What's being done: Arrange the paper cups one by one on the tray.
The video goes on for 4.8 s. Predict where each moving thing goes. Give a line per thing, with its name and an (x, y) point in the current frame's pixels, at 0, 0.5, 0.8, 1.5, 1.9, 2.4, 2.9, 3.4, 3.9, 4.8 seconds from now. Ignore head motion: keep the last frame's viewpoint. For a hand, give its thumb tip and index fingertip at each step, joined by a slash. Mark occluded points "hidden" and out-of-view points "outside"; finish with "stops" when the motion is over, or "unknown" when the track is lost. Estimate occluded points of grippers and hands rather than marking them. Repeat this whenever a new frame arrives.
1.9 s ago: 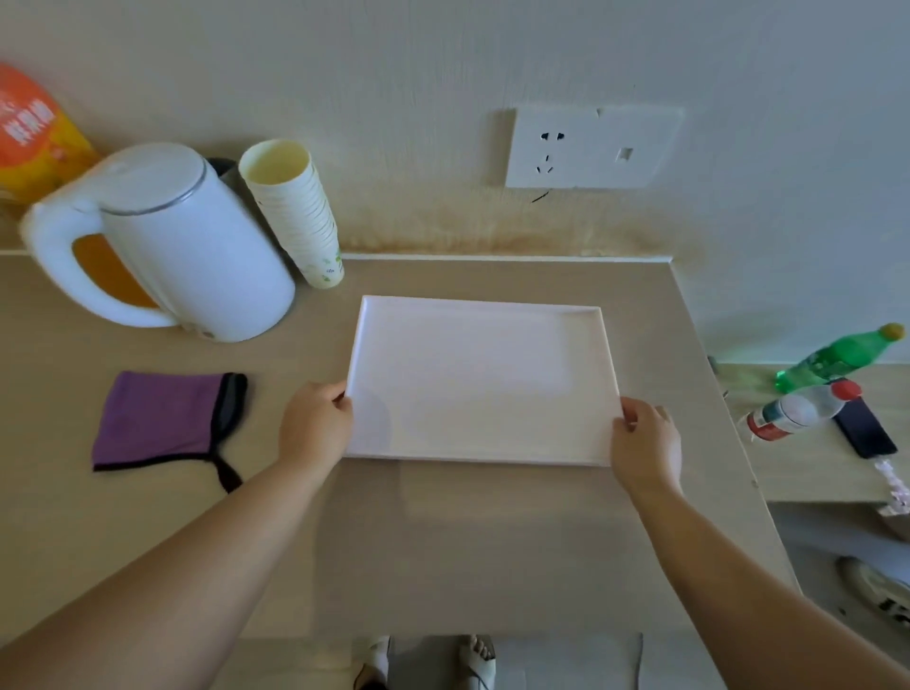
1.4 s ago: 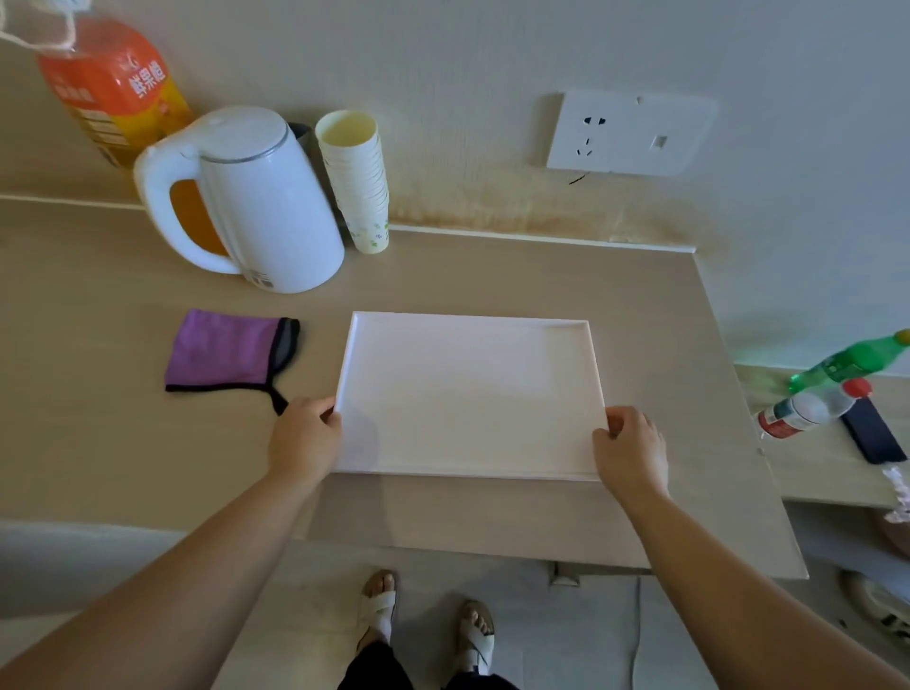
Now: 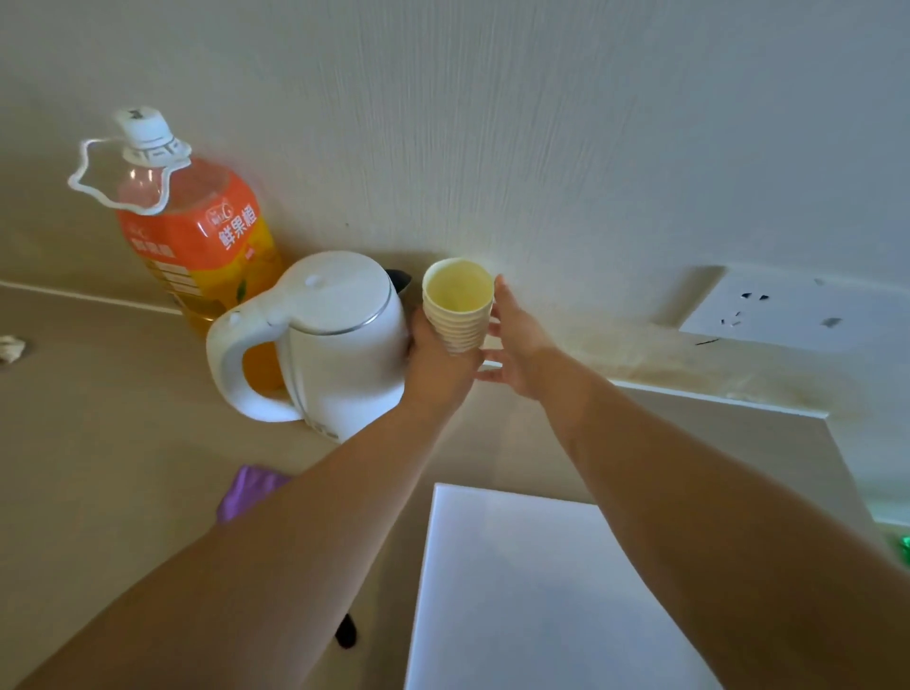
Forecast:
stack of paper cups: (458, 324) (482, 368) (475, 404) (391, 511) (350, 535) (342, 555) (345, 574) (385, 560) (370, 595) (363, 579)
paper cup with green print: hidden hidden (518, 357) (542, 439) (490, 533) (482, 520) stops
paper cup with green print: hidden hidden hidden hidden hidden hidden hidden (414, 604) (482, 606) (583, 545)
left hand: (491, 342)/(448, 307) (514, 420)/(473, 327) (508, 460)/(468, 320) (432, 552)/(405, 409) (395, 568)/(342, 424) (386, 592)/(334, 444) (390, 625)/(345, 459) (430, 629)/(416, 460) (427, 655)/(418, 478) (415, 618)/(381, 447)
right hand: (493, 277)/(461, 308) (553, 322)/(494, 373) (516, 376)/(540, 310) (570, 410)/(566, 386) (467, 541)/(519, 457) (464, 556)/(508, 489) (505, 546)/(537, 492) (405, 572)/(459, 442) (531, 503)/(532, 448) (548, 544)/(604, 491)

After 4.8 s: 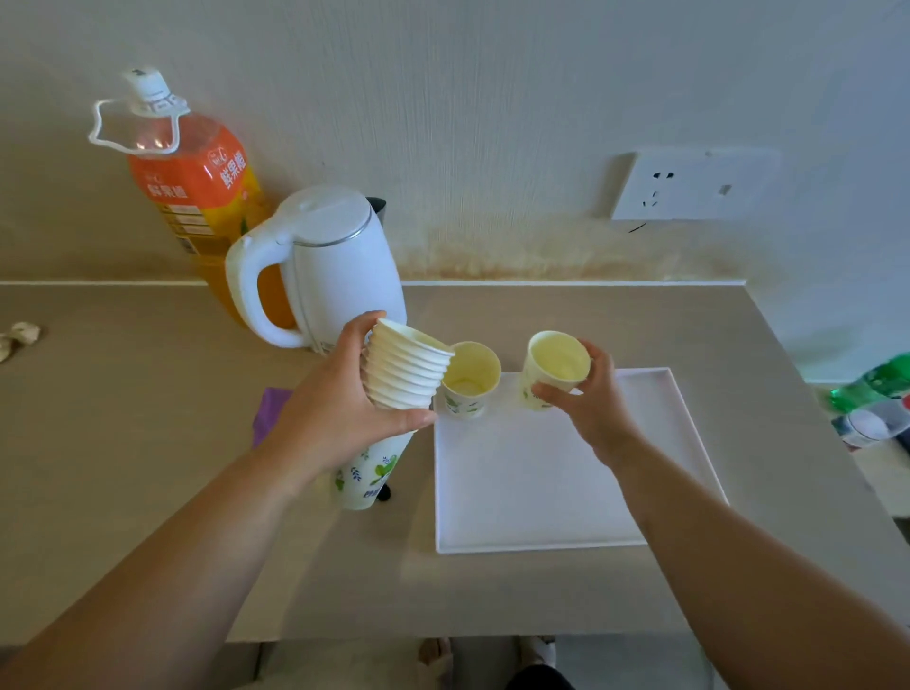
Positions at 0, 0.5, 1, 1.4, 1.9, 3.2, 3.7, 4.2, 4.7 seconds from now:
stack of paper cups: (391, 405) (386, 413) (416, 402) (457, 372) (463, 394) (489, 413) (547, 385) (557, 388) (535, 384)
paper cup with green print: (553, 368) (534, 376) (543, 373) stops
paper cup with green print: hidden hidden hidden (494, 333) (592, 288) (600, 372) stops
left hand: (434, 421)/(387, 310) (428, 423)/(383, 320) (458, 428)/(417, 321) (498, 413)/(472, 297) (512, 420)/(473, 311) (537, 429)/(481, 321) (584, 428)/(558, 318) (594, 435)/(577, 318) (576, 411)/(540, 316)
right hand: (531, 393)/(569, 347) (515, 410)/(542, 370) (579, 394)/(588, 355) (480, 347)/(471, 330) (623, 273)/(589, 272) (598, 413)/(610, 365) (572, 361)/(546, 347) (598, 369)/(562, 342) (597, 311)/(596, 324)

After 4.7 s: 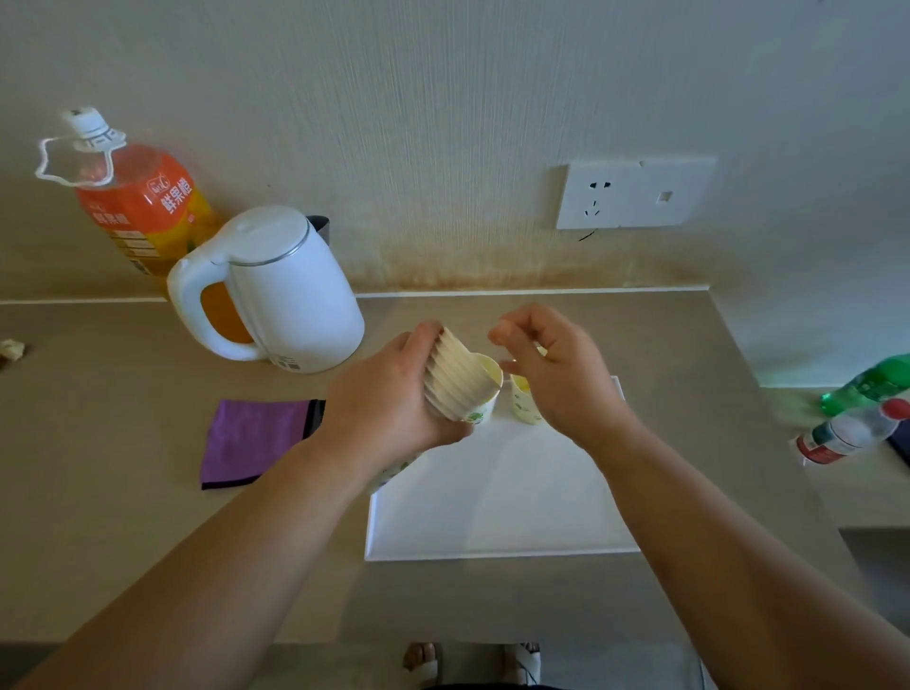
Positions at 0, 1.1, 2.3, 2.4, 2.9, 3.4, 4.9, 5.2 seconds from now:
stack of paper cups: (441, 396) (436, 399) (454, 415) (454, 420) (469, 434) (474, 448) (265, 542) (262, 550)
paper cup with green print: hidden (470, 318) (602, 386) stops
left hand: (479, 423)/(448, 330) (487, 408)/(444, 322) (514, 416)/(456, 326) (512, 419)/(458, 332) (528, 430)/(474, 341) (529, 458)/(472, 363) (318, 529)/(264, 442) (315, 540)/(259, 453)
right hand: (495, 325)/(490, 338) (497, 288)/(497, 304) (579, 408)/(617, 363) (579, 406)/(615, 360) (586, 412)/(624, 353) (596, 401)/(604, 385) (396, 485)/(432, 427) (380, 500)/(417, 422)

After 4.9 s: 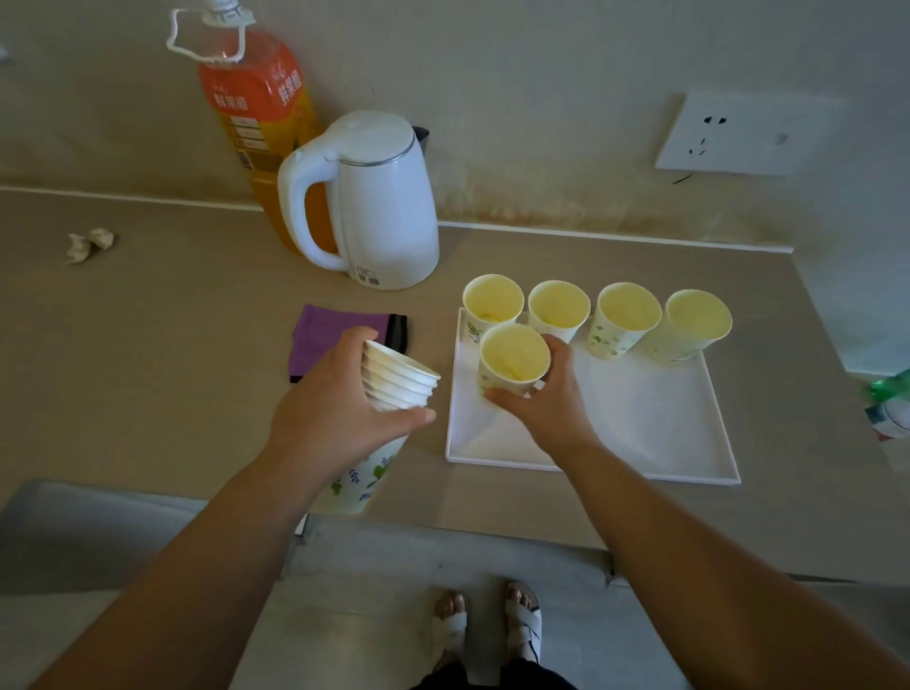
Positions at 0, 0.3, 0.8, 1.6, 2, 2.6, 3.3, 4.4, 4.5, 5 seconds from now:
stack of paper cups: (381, 415) (378, 423) (387, 424) (492, 381) (498, 401) (467, 387) (454, 391) (527, 338) (529, 336) (532, 330)
paper cup with green print: (510, 361) (486, 367) (482, 364) hidden hidden (507, 355) (507, 355) hidden hidden hidden
paper cup with green print: hidden hidden hidden (549, 334) (584, 316) (631, 327) (571, 363) (643, 362) stops
left hand: (433, 409)/(379, 329) (429, 419)/(372, 340) (440, 422)/(385, 338) (551, 391)/(491, 318) (558, 404)/(503, 330) (524, 378)/(466, 300) (505, 380)/(447, 307) (578, 341)/(508, 249) (579, 339)/(507, 249) (573, 325)/(508, 247)
right hand: (485, 392)/(526, 341) (461, 408)/(500, 341) (465, 409)/(488, 351) (536, 341)/(542, 356) (581, 300)/(585, 316) (586, 357)/(630, 299) (540, 400)/(568, 346) (558, 308)/(565, 323) (560, 303)/(566, 320) (565, 288)/(561, 300)

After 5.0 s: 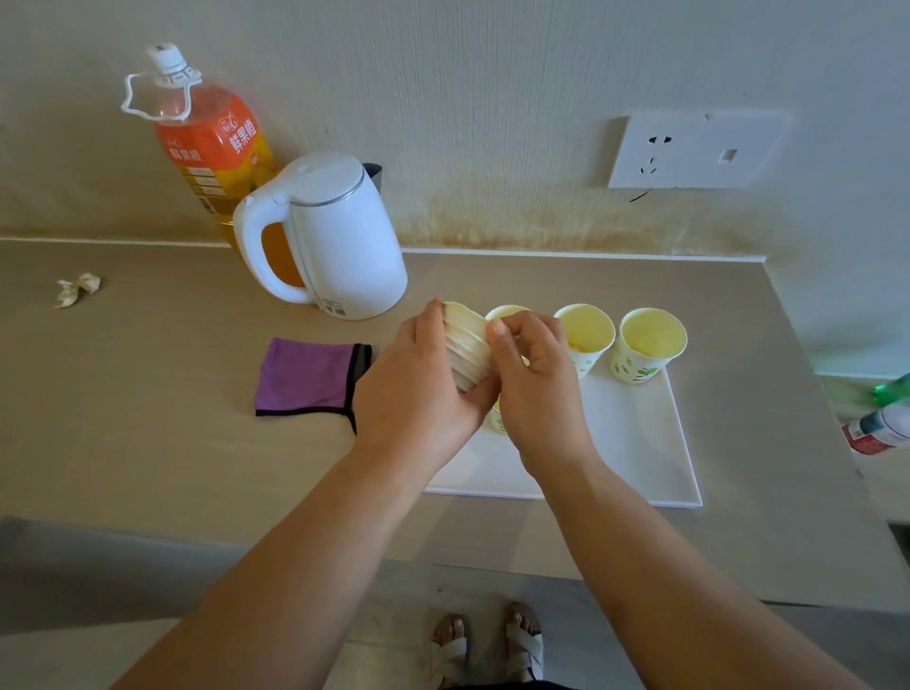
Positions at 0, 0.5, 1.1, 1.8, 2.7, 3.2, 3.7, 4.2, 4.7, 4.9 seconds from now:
stack of paper cups: (461, 364) (468, 363) (462, 368) (451, 380) (454, 398) (478, 392) (478, 387) (481, 401) (505, 410) (516, 413)
paper cup with green print: (471, 326) (481, 322) (483, 326) (552, 305) (592, 396) stops
paper cup with green print: hidden hidden hidden hidden hidden hidden (500, 349) (524, 341) (712, 361) (687, 400)
left hand: (499, 358)/(435, 283) (511, 356)/(451, 291) (491, 399)/(447, 318) (501, 390)/(451, 305) (504, 408)/(447, 326) (529, 426)/(471, 337) (521, 399)/(476, 310) (529, 412)/(492, 328) (571, 408)/(507, 329) (573, 408)/(519, 338)
right hand: (487, 322)/(480, 335) (502, 312)/(494, 325) (487, 302)/(485, 322) (551, 309)/(545, 293) (561, 426)/(589, 384) (559, 381)/(565, 371) (513, 346)/(515, 365) (545, 314)/(520, 320) (678, 384)/(736, 348) (652, 424)/(712, 380)

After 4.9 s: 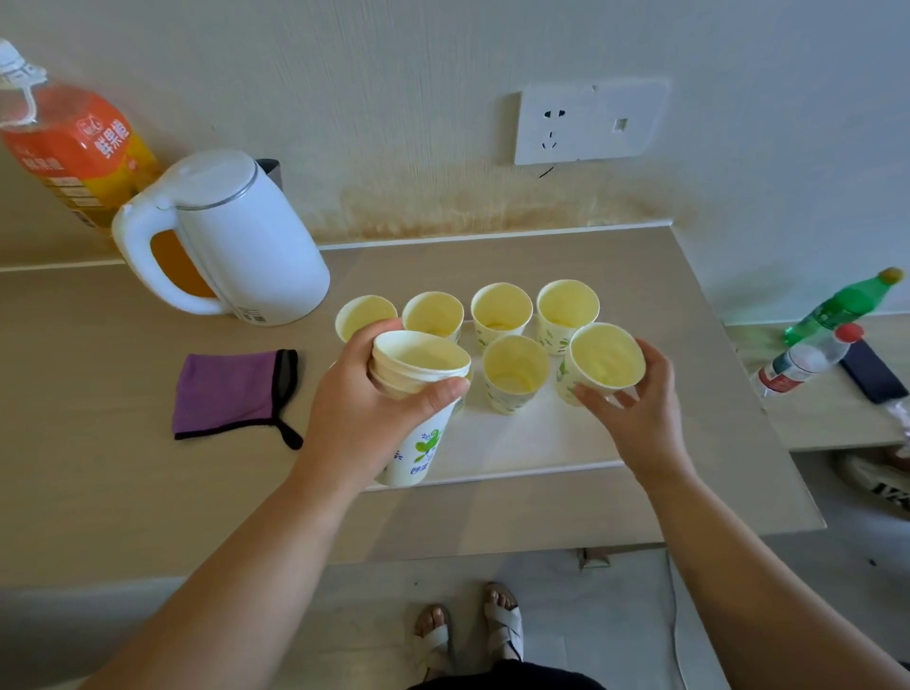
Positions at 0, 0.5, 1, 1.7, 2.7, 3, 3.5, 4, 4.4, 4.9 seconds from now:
stack of paper cups: (417, 400) (425, 406) (417, 394) (342, 408) (299, 423) (295, 425) (259, 454) (263, 471) (282, 465) (330, 429)
paper cup with green print: (600, 364) (583, 370) stops
paper cup with green print: hidden hidden hidden (347, 395) (328, 361) (329, 367) (421, 418) (404, 439) (404, 443) (370, 480)
left hand: (468, 387)/(417, 324) (476, 412)/(430, 335) (468, 427)/(407, 342) (389, 420)/(335, 354) (352, 431)/(296, 365) (352, 427)/(302, 348) (306, 436)/(261, 379) (306, 459)/(272, 390) (330, 459)/(285, 385) (383, 458)/(331, 385)
right hand: (572, 391)/(622, 343) (562, 398)/(602, 349) (553, 416)/(567, 383) (362, 396)/(356, 419) (380, 323)/(366, 346) (310, 356)/(364, 313) (382, 459)/(444, 376) (382, 476)/(419, 418) (383, 488)/(425, 413) (330, 444)/(336, 446)

